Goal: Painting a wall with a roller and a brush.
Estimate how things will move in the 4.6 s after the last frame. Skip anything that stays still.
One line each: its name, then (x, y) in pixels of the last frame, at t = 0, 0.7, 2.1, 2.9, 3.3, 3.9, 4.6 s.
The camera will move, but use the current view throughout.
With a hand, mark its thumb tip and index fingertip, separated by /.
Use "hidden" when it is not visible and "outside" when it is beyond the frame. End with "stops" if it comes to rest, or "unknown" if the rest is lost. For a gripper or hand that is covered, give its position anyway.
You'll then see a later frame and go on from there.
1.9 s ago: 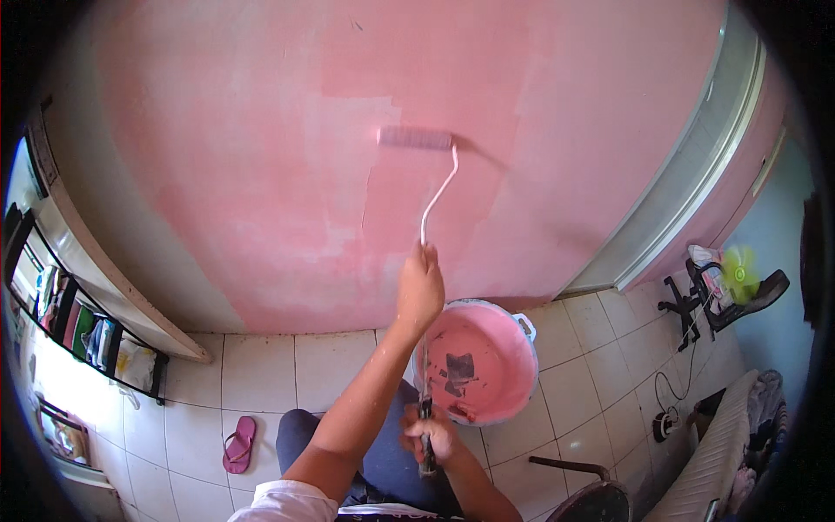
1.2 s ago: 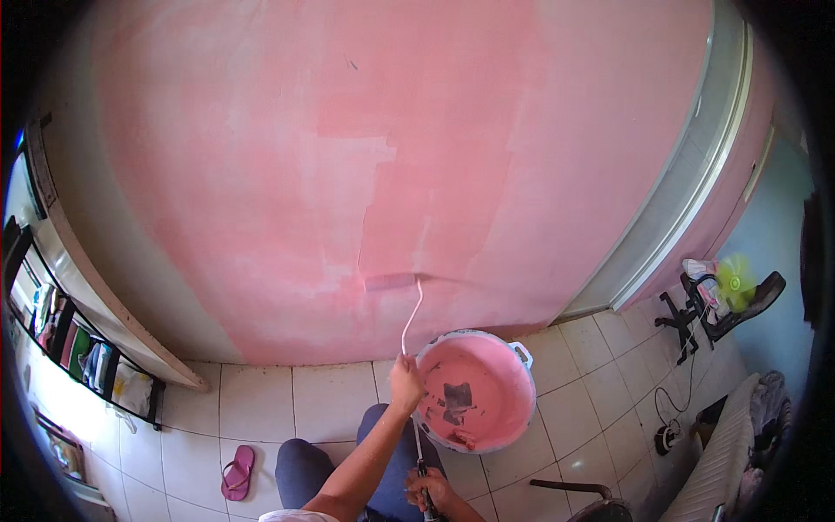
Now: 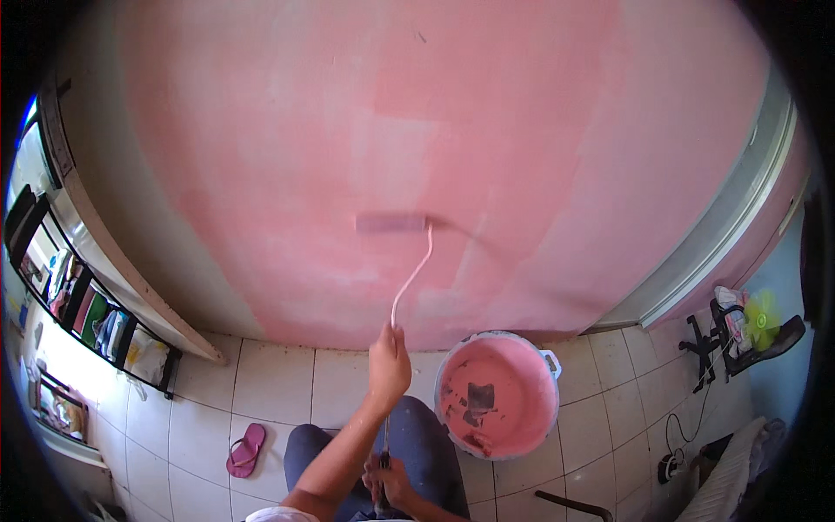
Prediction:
long-handled paint roller: (394, 316) (381, 340) (393, 302) (369, 234) (365, 336) (360, 337) (360, 360)
left hand: (399, 327)/(398, 333) (388, 350)/(386, 356) (401, 314)/(400, 319) (373, 260)/(373, 272) (367, 345)/(368, 354) (365, 347)/(366, 352) (363, 366)/(365, 380)
right hand: (369, 472)/(377, 472) (356, 472)/(357, 471) (370, 464)/(380, 466) (333, 432)/(344, 439) (355, 456)/(355, 460) (339, 471)/(352, 478) (338, 489)/(344, 493)

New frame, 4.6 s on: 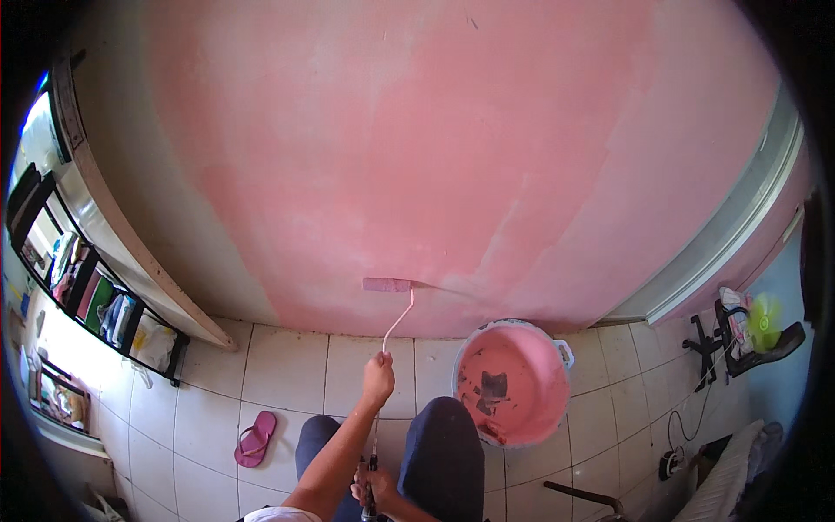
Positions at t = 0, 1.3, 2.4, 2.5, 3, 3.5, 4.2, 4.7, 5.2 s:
long-handled paint roller: (385, 345) (430, 339) (441, 339) (453, 312) (491, 341) (480, 346) (484, 338) (501, 321) (511, 293)
left hand: (387, 351)/(388, 365) (438, 340)/(442, 353) (446, 344)/(448, 355) (460, 322)/(462, 337) (491, 348)/(495, 355) (488, 348)/(491, 359) (492, 342)/(496, 345) (507, 326)/(510, 336) (514, 303)/(514, 315)
right hand: (358, 478)/(365, 482) (424, 467)/(417, 475) (431, 464)/(428, 474) (436, 460)/(433, 470) (482, 456)/(474, 469) (469, 456)/(465, 465) (477, 453)/(469, 466) (486, 442)/(478, 453) (486, 427)/(477, 436)

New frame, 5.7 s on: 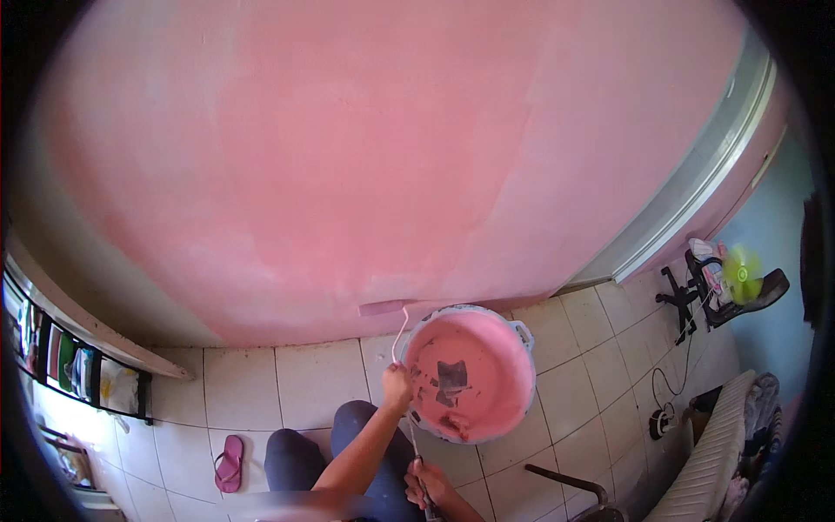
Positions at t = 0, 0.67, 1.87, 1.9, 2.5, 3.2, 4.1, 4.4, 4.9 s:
long-handled paint roller: (394, 356) (401, 346) (473, 414) (473, 414) (472, 402) (487, 401) (469, 432) (476, 405) (472, 402)
left hand: (401, 362)/(410, 370) (407, 350)/(415, 360) (401, 378)/(400, 379) (403, 380)/(402, 381) (414, 391)/(417, 392) (404, 396)/(408, 399) (375, 402)/(381, 405) (384, 406)/(390, 409) (384, 402)/(391, 404)
right hand: (419, 462)/(412, 478) (404, 491)/(420, 486) (484, 462)/(486, 448) (483, 463)/(483, 450) (482, 442)/(486, 434) (493, 439)/(496, 429) (482, 470)/(482, 466) (482, 438)/(483, 437) (480, 439)/(480, 437)

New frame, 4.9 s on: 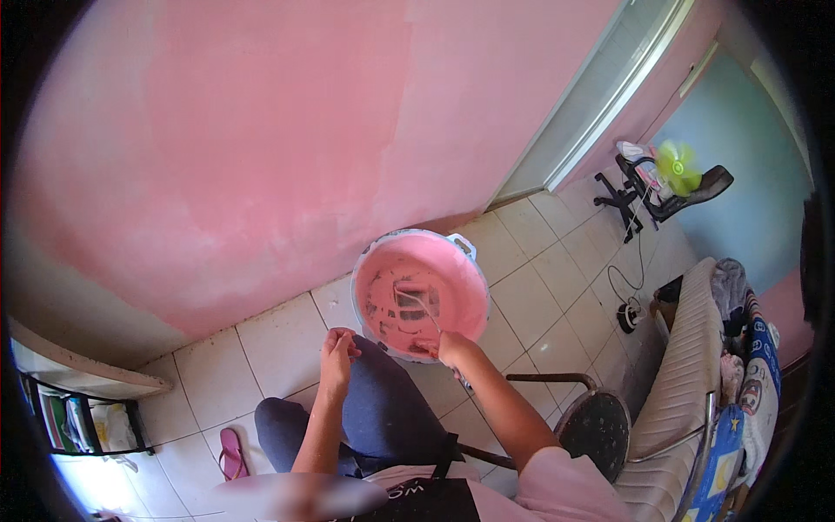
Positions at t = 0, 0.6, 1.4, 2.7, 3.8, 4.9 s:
long-handled paint roller: (431, 317) (438, 323) (448, 322) (326, 286) (305, 281) (362, 265)
left hand: (345, 333)/(352, 335) (336, 338)/(343, 340) (340, 341)/(346, 342) (337, 297)/(341, 301) (323, 287)/(323, 290) (386, 272)/(387, 277)
right hand: (449, 351)/(449, 350) (460, 349)/(452, 342) (474, 387)/(480, 389) (386, 401)/(373, 359) (368, 406)/(358, 355) (411, 371)/(404, 323)

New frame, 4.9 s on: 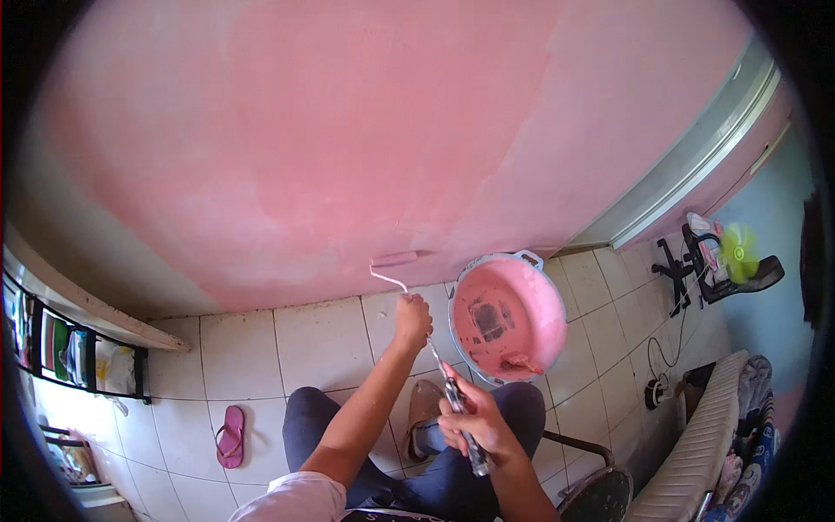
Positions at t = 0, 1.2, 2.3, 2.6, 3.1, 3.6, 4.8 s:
long-handled paint roller: (404, 288) (432, 267) (447, 253) (431, 265) (424, 269) (493, 220) (303, 277)
left hand: (424, 295)/(424, 301) (455, 280)/(457, 287) (476, 271)/(477, 277) (454, 277)/(457, 281) (448, 283)/(442, 281) (527, 246)/(517, 243) (338, 273)/(336, 284)
right hand: (443, 423)/(443, 367) (532, 439)/(524, 418) (550, 410)/(529, 342) (516, 383)/(498, 332) (511, 380)/(492, 331) (565, 470)/(575, 426) (353, 475)/(357, 386)

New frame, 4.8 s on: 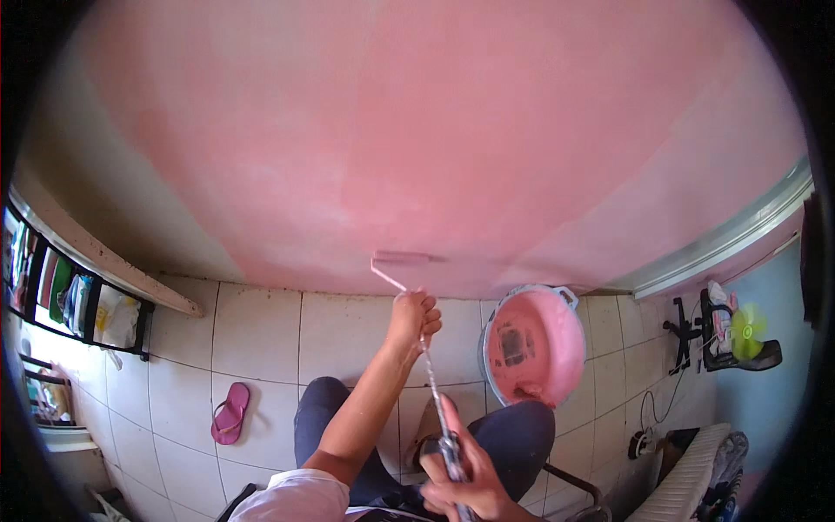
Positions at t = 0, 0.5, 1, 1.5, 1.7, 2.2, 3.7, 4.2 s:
long-handled paint roller: (403, 288) (413, 286) (393, 305) (396, 299) (383, 308) (348, 293) (336, 293) (362, 321)
left hand: (423, 287)/(419, 297) (436, 275)/(433, 289) (408, 296)/(406, 305) (411, 286)/(409, 295) (400, 301)/(398, 309) (368, 295)/(363, 302) (362, 292)/(354, 298) (387, 316)/(382, 321)
right hand: (431, 491)/(445, 409) outside/(462, 441) (404, 478)/(419, 405) (417, 486)/(429, 406) (402, 474)/(406, 414) (340, 445)/(358, 430) (352, 466)/(361, 442) (390, 470)/(398, 452)

